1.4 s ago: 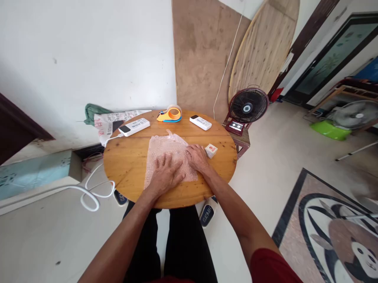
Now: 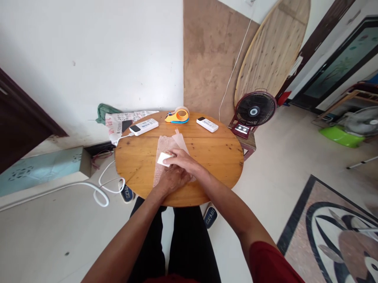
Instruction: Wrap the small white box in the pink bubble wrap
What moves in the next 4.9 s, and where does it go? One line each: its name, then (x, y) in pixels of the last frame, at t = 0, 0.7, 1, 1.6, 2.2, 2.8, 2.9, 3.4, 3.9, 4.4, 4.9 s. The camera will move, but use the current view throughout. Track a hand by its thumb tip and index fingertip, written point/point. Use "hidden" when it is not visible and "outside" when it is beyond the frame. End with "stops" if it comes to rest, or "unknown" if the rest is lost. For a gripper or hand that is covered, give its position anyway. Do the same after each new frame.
small white box with red print: (165, 159) (181, 156) (179, 157) (180, 158) (180, 158) (179, 157) (179, 157) (179, 157) (180, 158) (182, 155) hidden
pink bubble wrap sheet: (173, 156) (173, 156) (173, 156) (173, 156) (173, 156) (173, 156) (173, 156) (173, 156) (181, 160) (182, 151) (182, 151)
left hand: (190, 173)/(188, 163) (166, 164)/(169, 158) (161, 163)/(163, 153) (163, 164)/(164, 153) (163, 164)/(164, 154) (163, 163)/(164, 153) (164, 163)/(165, 153) (171, 184)/(175, 178) (173, 177)/(173, 181) (174, 152)/(174, 154) (176, 155)/(174, 154)
right hand: (163, 162)/(164, 157) (180, 163)/(178, 152) (182, 163)/(179, 152) (182, 163)/(178, 154) (182, 163)/(178, 153) (181, 163)/(178, 151) (180, 163)/(178, 151) (180, 164)/(178, 151) (181, 163)/(178, 151) (187, 157)/(185, 148) (185, 154)/(185, 155)

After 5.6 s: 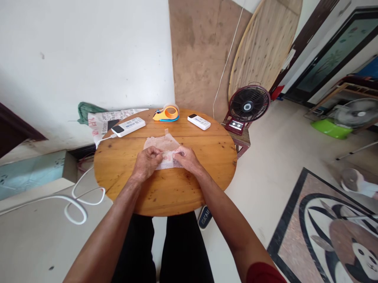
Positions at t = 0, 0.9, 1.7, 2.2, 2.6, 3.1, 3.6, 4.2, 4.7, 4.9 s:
left hand: (162, 156)/(161, 157) (162, 158)/(160, 158) (161, 158)/(165, 153) (164, 157)/(167, 156) (163, 158)/(168, 158) (144, 162)/(139, 155) (148, 164)/(145, 167) (158, 159)/(155, 162) (166, 163)/(166, 161) (162, 166)/(167, 164)
right hand: (173, 155)/(174, 156) (173, 156)/(174, 158) (177, 154)/(180, 156) (182, 150)/(183, 149) (168, 161)/(160, 160) (161, 167)/(160, 163) (162, 168)/(158, 161) (161, 167)/(160, 163) (167, 169)/(163, 154) (170, 167)/(164, 154)

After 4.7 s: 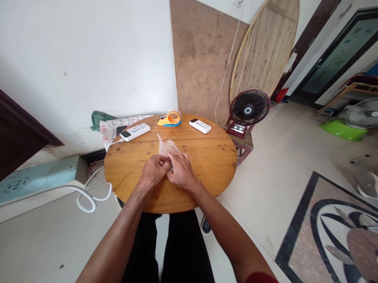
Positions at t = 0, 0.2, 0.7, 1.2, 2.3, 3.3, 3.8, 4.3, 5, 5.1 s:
right hand: (169, 169)/(165, 155) (172, 168)/(166, 155) (174, 164)/(169, 157) (182, 157)/(186, 149) (181, 154)/(185, 161) (172, 154)/(174, 158) (171, 158)/(168, 161) unknown

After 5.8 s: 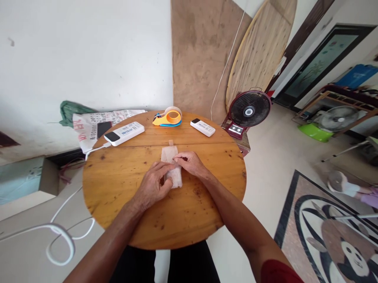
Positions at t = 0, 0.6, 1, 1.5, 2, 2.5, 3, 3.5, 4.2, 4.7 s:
pink bubble wrap sheet: (172, 166) (173, 166) (172, 164) (172, 163) (173, 167) (172, 179) (172, 183) (173, 184) (176, 199) (176, 202)
left hand: (169, 178)/(177, 169) (168, 178)/(177, 170) (168, 178)/(177, 169) (168, 178)/(175, 169) (169, 176)/(169, 169) (168, 179)/(170, 171) (165, 193)/(168, 178) (174, 190)/(175, 176) (180, 211)/(181, 190) (177, 212)/(178, 190)
right hand: (176, 159)/(173, 162) (171, 152)/(178, 153) (169, 151)/(174, 150) (170, 148)/(176, 148) (173, 162)/(178, 162) (178, 181)/(174, 180) (181, 190)/(173, 188) (183, 191)/(175, 191) (176, 210)/(176, 188) (178, 208)/(175, 188)

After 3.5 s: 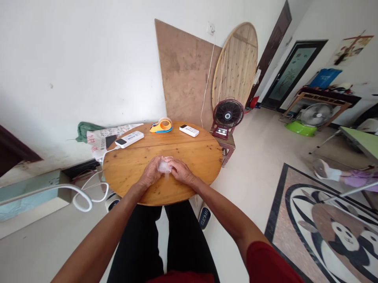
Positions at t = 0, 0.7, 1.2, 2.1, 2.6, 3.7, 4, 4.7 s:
pink bubble wrap sheet: (165, 166) (166, 172) (166, 174) (166, 175) (167, 172) (166, 171) stops
right hand: (172, 170)/(166, 170) (167, 178)/(167, 167) (167, 176)/(166, 167) (167, 175)/(164, 168) (169, 170)/(165, 164) (166, 174)/(164, 166) (168, 175)/(165, 168) (169, 173)/(166, 170)

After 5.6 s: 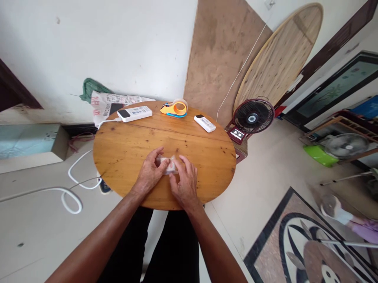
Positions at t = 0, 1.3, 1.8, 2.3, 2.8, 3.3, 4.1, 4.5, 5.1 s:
small white box with red print: hidden (168, 166) (167, 165) (168, 165) (173, 157) stops
pink bubble wrap sheet: (169, 165) (168, 165) (167, 165) (167, 166) (173, 157) (174, 157) stops
left hand: (168, 160)/(163, 149) (160, 163)/(158, 150) (160, 165)/(157, 150) (158, 171)/(150, 155) (168, 165)/(168, 151) (165, 165)/(160, 149) (168, 164)/(169, 152) (168, 164)/(171, 152) (168, 162)/(172, 153)
right hand: (173, 174)/(172, 160) (172, 176)/(171, 162) (170, 176)/(167, 163) (176, 173)/(180, 160) (177, 172)/(183, 156) (180, 171)/(186, 156) (180, 172)/(185, 158) (183, 168)/(186, 155) (178, 146)/(177, 140)

